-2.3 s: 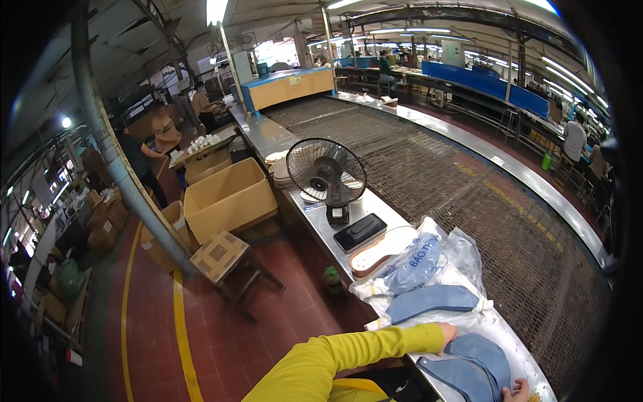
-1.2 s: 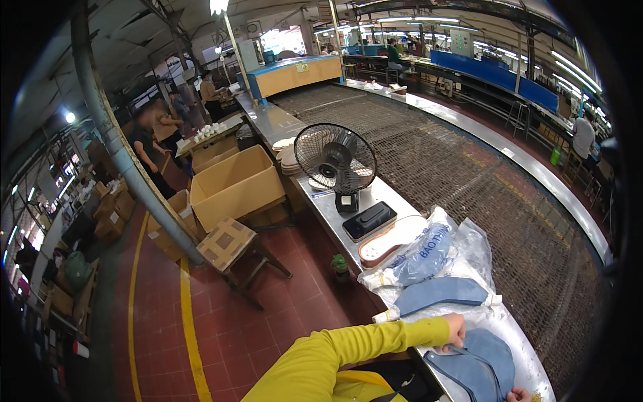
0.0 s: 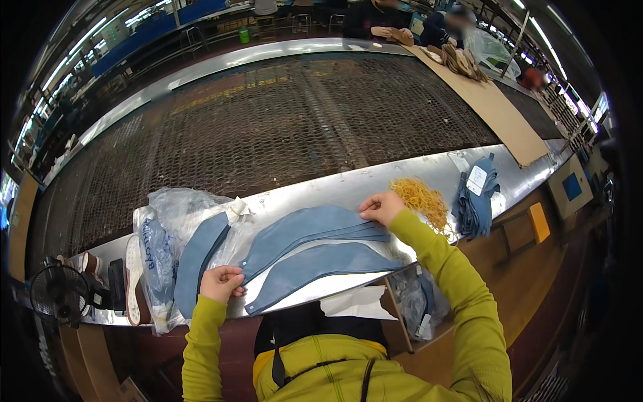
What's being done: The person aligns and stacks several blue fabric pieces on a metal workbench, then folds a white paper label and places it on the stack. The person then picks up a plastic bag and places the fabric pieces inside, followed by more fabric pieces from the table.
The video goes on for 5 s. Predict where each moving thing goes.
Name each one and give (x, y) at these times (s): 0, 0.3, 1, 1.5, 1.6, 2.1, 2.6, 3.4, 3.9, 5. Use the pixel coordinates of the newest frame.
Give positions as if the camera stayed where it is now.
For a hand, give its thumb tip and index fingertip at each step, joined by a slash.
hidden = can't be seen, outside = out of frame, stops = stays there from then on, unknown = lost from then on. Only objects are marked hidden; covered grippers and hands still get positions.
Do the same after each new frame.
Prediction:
left hand: (242, 277)/(241, 272) (240, 280)/(240, 271) (253, 304)/(254, 295) (265, 308)/(258, 290) (269, 309)/(263, 289) (249, 276)/(240, 264) (252, 264)/(247, 256) (252, 262)/(247, 261) (254, 252)/(250, 249) (248, 286)/(243, 280)
right hand: (362, 216)/(362, 211) (367, 226)/(369, 221) (393, 257)/(395, 253) (390, 274)/(387, 247) (391, 273)/(385, 244) (376, 239)/(377, 225) (374, 231)/(380, 226) (383, 231)/(388, 229) (390, 242)/(395, 239) (388, 245)/(392, 240)

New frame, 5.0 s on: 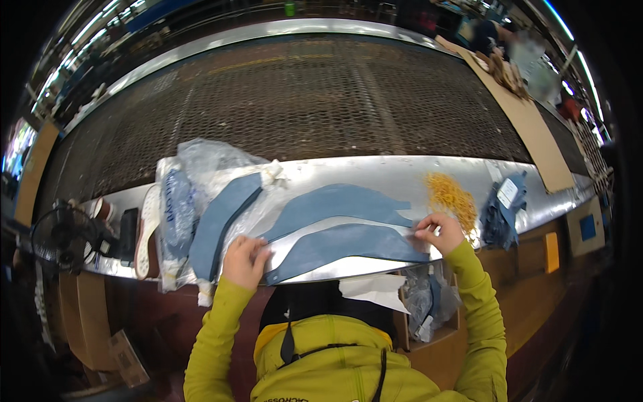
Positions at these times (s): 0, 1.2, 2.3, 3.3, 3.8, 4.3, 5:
white wrapping paper: (373, 290) (373, 290) (375, 289) (392, 318) (406, 305) (415, 293) (415, 279)
left hand: (270, 254)/(265, 246) (259, 229)/(256, 229) (316, 288)/(315, 262) (395, 301)/(386, 298) (403, 283)/(400, 280) (396, 278)/(398, 274) (377, 274)/(385, 269)
right hand: (416, 237)/(421, 233) (423, 205)/(427, 204) (399, 284)/(410, 275) (398, 305)/(400, 302) (405, 294)/(404, 295) (410, 283)/(409, 279) (413, 275)/(416, 265)

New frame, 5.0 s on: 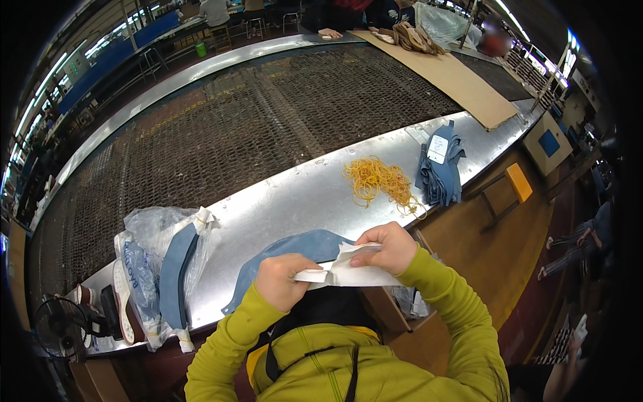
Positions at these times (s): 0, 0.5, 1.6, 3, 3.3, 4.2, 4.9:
white wrapping paper: (352, 269) (344, 247) (337, 274) (358, 259) (362, 259) (359, 249) (352, 241)
torn white paper piece: hidden (320, 286) (329, 292) (343, 259) stops
left hand: (314, 277)/(319, 270) (327, 281)/(330, 276) (335, 285)/(341, 285) (362, 293)/(358, 278) (355, 263)/(354, 249) (348, 259)/(347, 241) (348, 252)/(342, 236)
right hand: (351, 267)/(353, 255) (361, 253)/(353, 240) (342, 287)/(337, 277) (352, 243)/(352, 239) (353, 241)/(353, 236) (358, 256)/(359, 242) (361, 248)/(362, 239)

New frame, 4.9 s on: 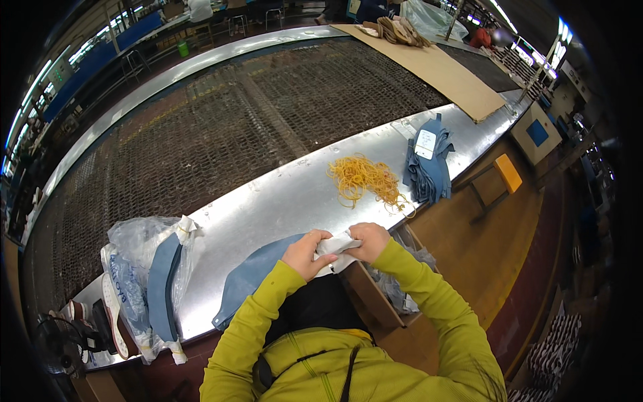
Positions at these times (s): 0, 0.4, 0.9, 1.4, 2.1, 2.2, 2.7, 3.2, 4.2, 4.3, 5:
curved blue fabric stack: (267, 259) (266, 260) (265, 262) (266, 263) (267, 262) (268, 261) (265, 263) (264, 262) (254, 267) (255, 266) (259, 263)
white wrapping paper: (339, 244) (343, 233) (346, 238) (335, 231) (341, 239) (340, 236) (344, 245) (342, 251) (333, 250) (334, 250) (348, 245)
right hand: (349, 250)/(349, 240) (346, 231)/(342, 215) (338, 228)/(332, 226) (342, 238)/(336, 214) (341, 243)/(340, 232) (336, 240)/(336, 231) (351, 246)/(345, 240) (346, 261)/(346, 251) (351, 258)/(343, 254) (351, 258)/(343, 253) (395, 173)/(395, 171)

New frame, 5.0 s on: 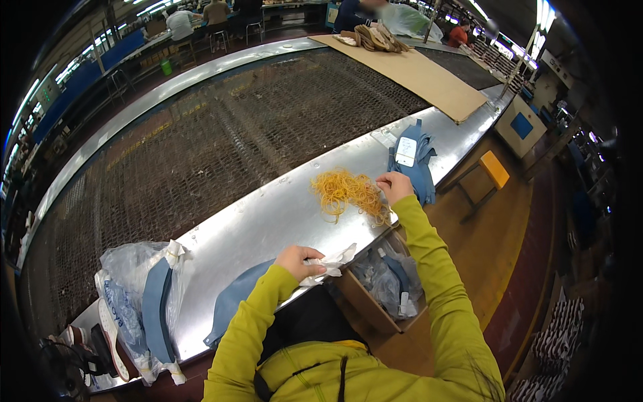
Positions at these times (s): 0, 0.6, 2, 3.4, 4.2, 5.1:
curved blue fabric stack: (247, 283) (246, 285) (237, 291) (227, 294) (245, 290) (204, 325)
white wrapping paper: (335, 259) (335, 261) (319, 270) (322, 252) (324, 268) (333, 269)
torn white paper piece: (312, 280) (312, 280) (312, 280) (312, 280) hidden (245, 288)
yellow rubber band: (377, 185) (378, 163) (309, 263) (312, 258) (321, 270) (328, 271)
left hand: (323, 272)/(320, 260) (324, 272)/(320, 260) (322, 270)/(322, 254) (313, 270)/(306, 240) (311, 269)/(305, 247) (212, 321)/(208, 314)
right hand: (377, 184)/(377, 181) (377, 160)/(380, 160) (330, 283)/(319, 252) (321, 225)/(316, 226) (332, 269)/(333, 257) (237, 310)/(236, 303)

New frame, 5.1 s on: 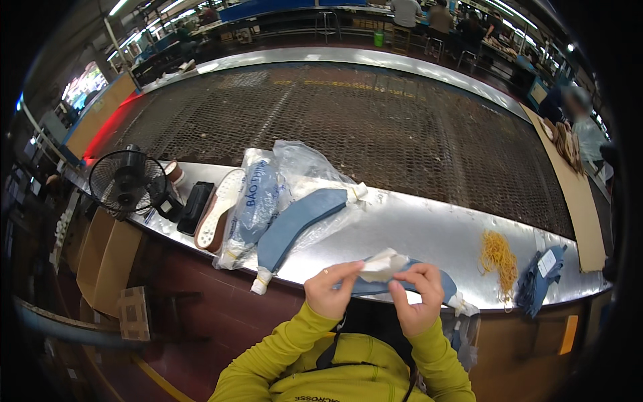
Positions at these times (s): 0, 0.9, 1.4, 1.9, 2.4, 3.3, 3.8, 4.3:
curved blue fabric stack: (410, 275) (410, 275) (410, 275) (385, 265) (387, 265) (389, 270) (399, 270) (398, 268)
torn white paper piece: (382, 266) (353, 330) (368, 319) (367, 316) (362, 315) (351, 303) (356, 305) (335, 302)
left hand: (358, 271)/(360, 264) (348, 308)/(350, 302) (341, 296)/(344, 265) (340, 293)/(344, 275) (333, 291)/(340, 284) (329, 285)/(335, 272) (344, 284)/(339, 271) (338, 278)/(337, 269)
right hand: (395, 281)/(400, 275) (375, 323)/(386, 289) (369, 300)/(367, 284) (367, 307)/(361, 302) (359, 301)/(354, 294) (348, 284)/(347, 270) (346, 287)/(346, 265) (335, 290)/(345, 267)

